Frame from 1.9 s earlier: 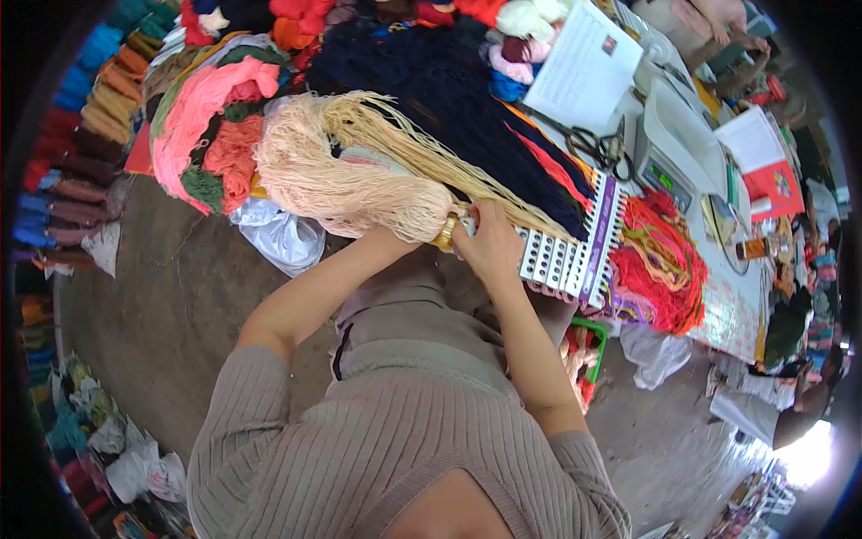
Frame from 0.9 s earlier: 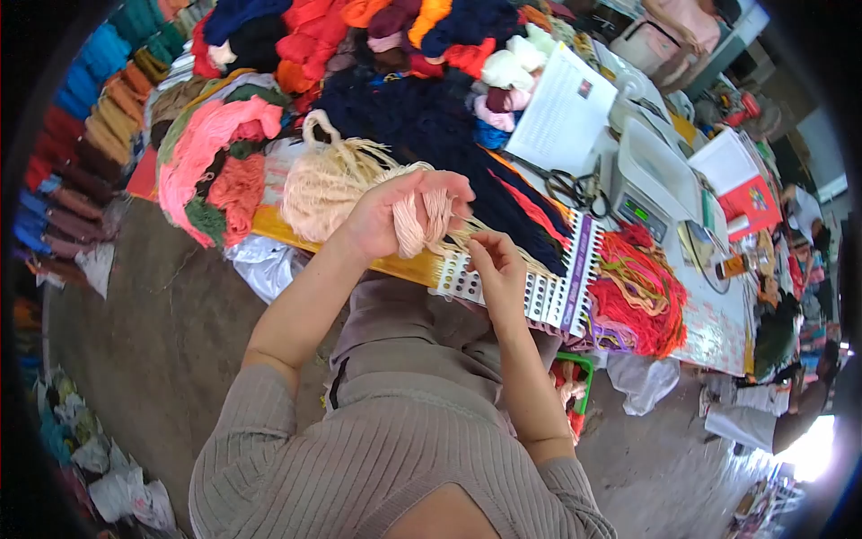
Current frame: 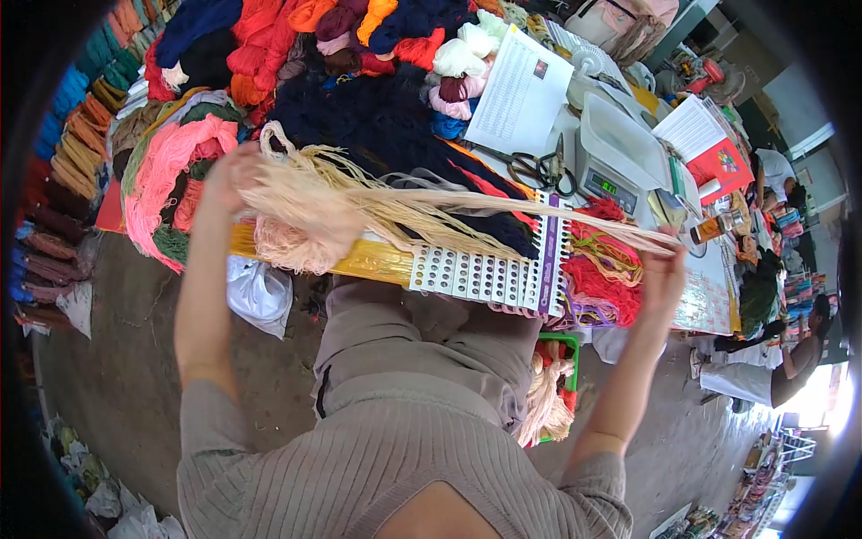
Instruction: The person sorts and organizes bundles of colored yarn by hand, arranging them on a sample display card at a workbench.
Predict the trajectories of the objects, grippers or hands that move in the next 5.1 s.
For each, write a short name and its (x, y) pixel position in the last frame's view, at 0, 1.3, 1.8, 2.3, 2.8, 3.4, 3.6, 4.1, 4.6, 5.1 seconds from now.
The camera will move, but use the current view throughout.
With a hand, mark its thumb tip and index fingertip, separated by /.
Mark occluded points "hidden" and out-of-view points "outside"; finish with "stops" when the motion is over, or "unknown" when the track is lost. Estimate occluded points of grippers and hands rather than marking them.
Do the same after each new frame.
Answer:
large peach yarn bundle: (296, 213) (306, 237) (306, 233) (298, 220) (317, 236) (304, 240) (319, 241) (320, 244) (292, 219) (275, 204)
thin peach yarn strand bunch: (552, 212) (544, 270) (528, 270) (503, 267) (510, 268) (415, 246) (423, 248) (420, 251) (396, 231) (369, 219)
left hand: (245, 147)/(247, 150) (428, 256)/(429, 256) (407, 239)/(408, 245) (374, 209)/(386, 212) (424, 242)/(423, 243) (369, 223)/(369, 214) (409, 250)/(407, 249) (416, 256)/(415, 250) (369, 208)/(366, 205) (324, 149)/(341, 163)
right hand: (686, 251)/(675, 233) (443, 258)/(448, 257) (442, 257)/(449, 248) (442, 256)/(448, 249) (440, 260)/(445, 250) (453, 253)/(461, 250) (455, 254)/(464, 251) (431, 266)/(446, 248) stops

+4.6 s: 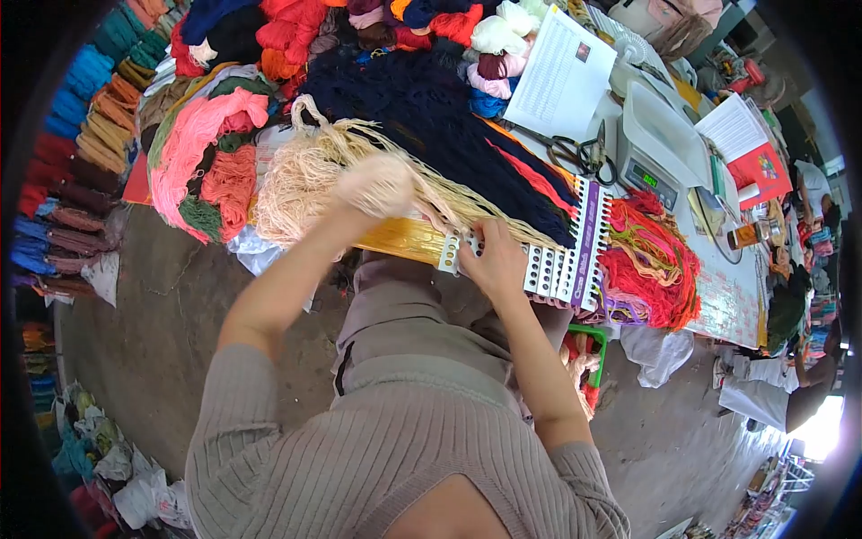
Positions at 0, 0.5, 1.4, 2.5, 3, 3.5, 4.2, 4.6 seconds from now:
large peach yarn bundle: (321, 191) (302, 175) (336, 188) (341, 203) (205, 131) (342, 189) (338, 182) (318, 180)
thin peach yarn strand bunch: (428, 209) (400, 194) hidden hidden hidden hidden hidden hidden
thin peach yarn strand bunch: hidden hidden hidden (544, 204) (676, 279) (608, 271) (673, 187) (706, 275)
left hand: (401, 183)/(399, 181) (354, 121)/(373, 136) (408, 145)/(471, 156) (320, 125)/(338, 125) (161, 35)/(181, 16) (478, 218)/(494, 213) (405, 176)/(416, 184) (291, 122)/(314, 113)
right hand: (466, 244)/(479, 230) (466, 242)/(478, 230) (468, 215)/(459, 224) (675, 230)/(660, 223) (770, 241)/(767, 224) (486, 218)/(490, 213) (825, 189)/(824, 195) (804, 240)/(802, 228)

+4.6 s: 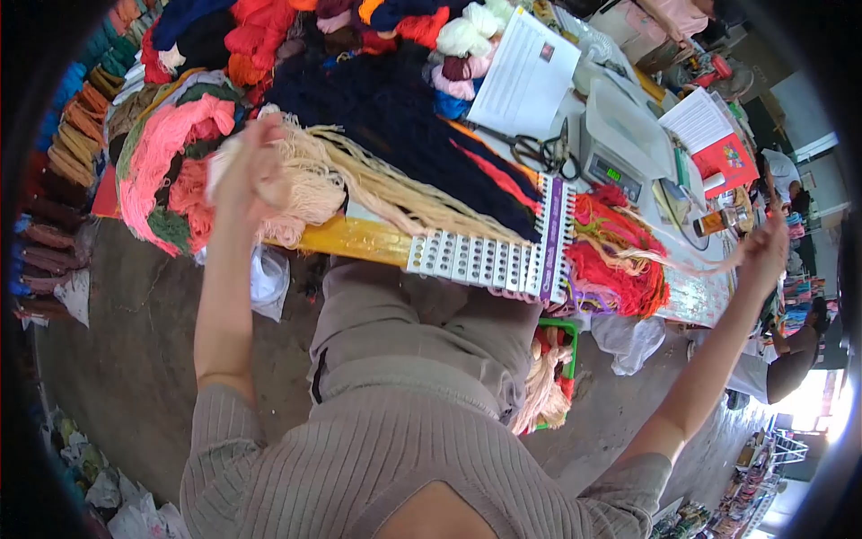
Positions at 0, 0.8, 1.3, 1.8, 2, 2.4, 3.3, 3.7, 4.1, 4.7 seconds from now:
large peach yarn bundle: (285, 186) (326, 217) (327, 211) (320, 208) (311, 191) (333, 205) (319, 214) (329, 217) (329, 219) (270, 161)
thin peach yarn strand bunch: (673, 261) (573, 265) (580, 262) (567, 264) (535, 263) (538, 262) (432, 229) (436, 234) (443, 232) (368, 168)
left hand: (259, 127)/(281, 119) (447, 244)/(445, 241) (443, 235)/(443, 240) (425, 217)/(424, 226) (390, 177)/(407, 178) (446, 221)/(445, 224) (407, 227)/(409, 223) (420, 239)/(425, 231) (434, 246)/(431, 234) (288, 92)/(274, 96)
right hand: (771, 223)/(769, 212) (461, 237)/(466, 237) (458, 239)/(462, 230) (457, 238)/(465, 232) (458, 239)/(467, 231) (454, 246)/(460, 232) (465, 244)/(475, 236) (444, 250)/(463, 236) stops

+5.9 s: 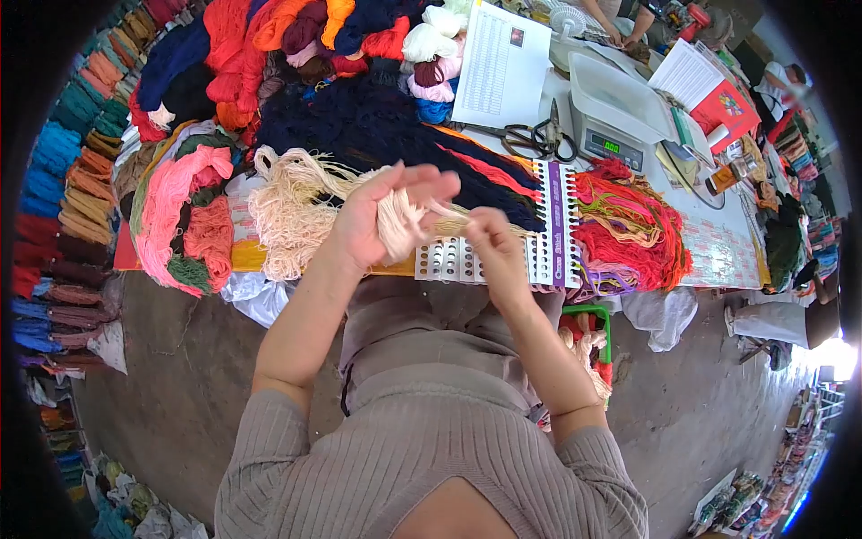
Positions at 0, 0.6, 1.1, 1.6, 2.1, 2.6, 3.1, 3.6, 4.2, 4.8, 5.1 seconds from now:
large peach yarn bundle: (317, 222) (207, 204) (308, 223) (318, 222) (322, 225) (314, 223) (333, 220) (311, 220) (311, 236) (332, 240) (334, 224)
thin peach yarn strand bunch: (451, 213) (672, 229) (591, 251) (589, 250) (584, 252) (573, 254) (567, 255) (392, 217) (425, 235) (442, 239) (408, 209)
left hand: (398, 168)/(431, 177) (126, 136)/(135, 116) (443, 240)/(454, 250) (457, 243)/(459, 245) (440, 239)/(443, 238) (432, 224)/(435, 237) (464, 251)/(471, 248) (307, 189)/(319, 189) (407, 234)/(405, 227) (435, 248)/(430, 244) (437, 246)/(428, 247)
right hand: (474, 224)/(471, 228) (782, 180)/(772, 184) (480, 245)/(481, 242) (474, 244)/(480, 242) (472, 243)/(479, 235) (471, 243)/(478, 236) (479, 239)/(482, 232) (465, 247)/(470, 238) (470, 248)/(482, 235) stops

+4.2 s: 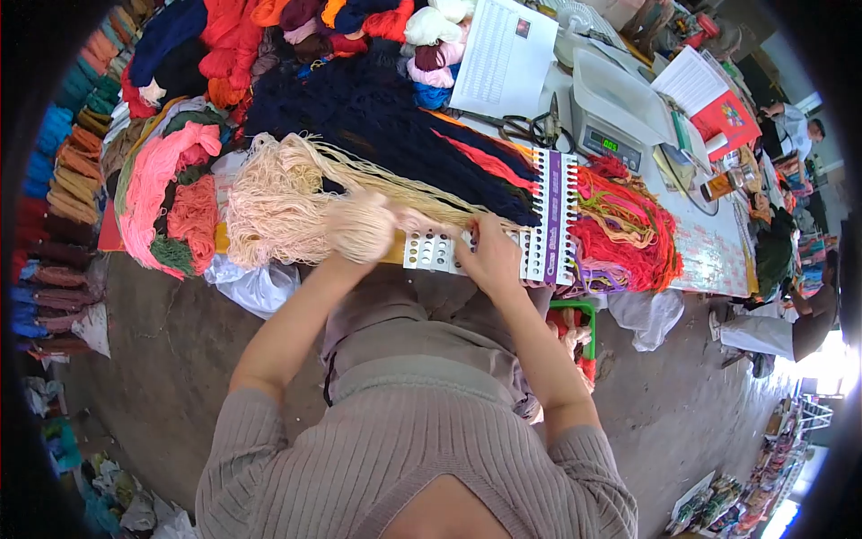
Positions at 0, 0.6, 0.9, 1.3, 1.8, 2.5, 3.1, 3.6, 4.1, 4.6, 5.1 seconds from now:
large peach yarn bundle: (299, 218) (320, 224) (323, 207) (261, 173) (248, 175) (282, 189) (274, 186) (280, 193) (289, 195) (235, 161) (287, 151)
thin peach yarn strand bunch: (418, 222) (434, 227) (401, 194) (365, 159) hidden hidden hidden hidden hidden hidden hidden
thin peach yarn strand bunch: hidden hidden hidden hidden hidden hidden hidden (405, 148) (520, 195) (563, 207) (466, 155)
left hand: (399, 220)/(397, 213) (426, 236)/(421, 232) (429, 234)/(420, 235) (253, 98)/(252, 102) (334, 98)/(354, 126) (387, 111)/(426, 108) (351, 87)/(405, 74) (367, 108)/(433, 111) (239, 99)/(258, 104) (211, 42)/(232, 29) (389, 116)/(390, 136)
right hand: (463, 238)/(476, 225) (454, 243)/(469, 226) (460, 241)/(472, 226) (456, 245)/(469, 228) (455, 239)/(465, 230) (466, 198)/(457, 197) (444, 142)/(443, 139) (422, 159)/(420, 169) (661, 199)/(648, 205) (678, 160)/(671, 159) (474, 135)/(491, 130)

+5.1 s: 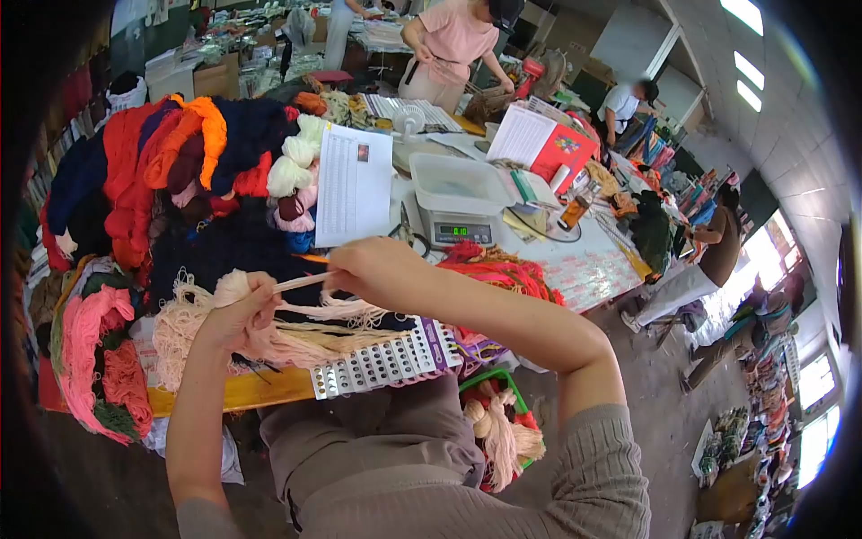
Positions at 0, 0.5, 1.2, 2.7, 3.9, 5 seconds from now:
large peach yarn bundle: (202, 323) (216, 325) (208, 333) (238, 348) (246, 355) (241, 367)
thin peach yarn strand bunch: (330, 299) (312, 253) (436, 247) (479, 323) (436, 340) (340, 351)
left hand: (268, 283)/(273, 298) (283, 302)/(290, 320) (179, 269)/(189, 266) (339, 355)/(338, 354) (352, 352)/(355, 355) (326, 359)/(324, 351)
right hand: (331, 283)/(343, 274) (357, 201)/(351, 199) (627, 202)/(623, 211) (370, 354)/(376, 342) (367, 357)/(367, 346) (359, 362)/(369, 344)

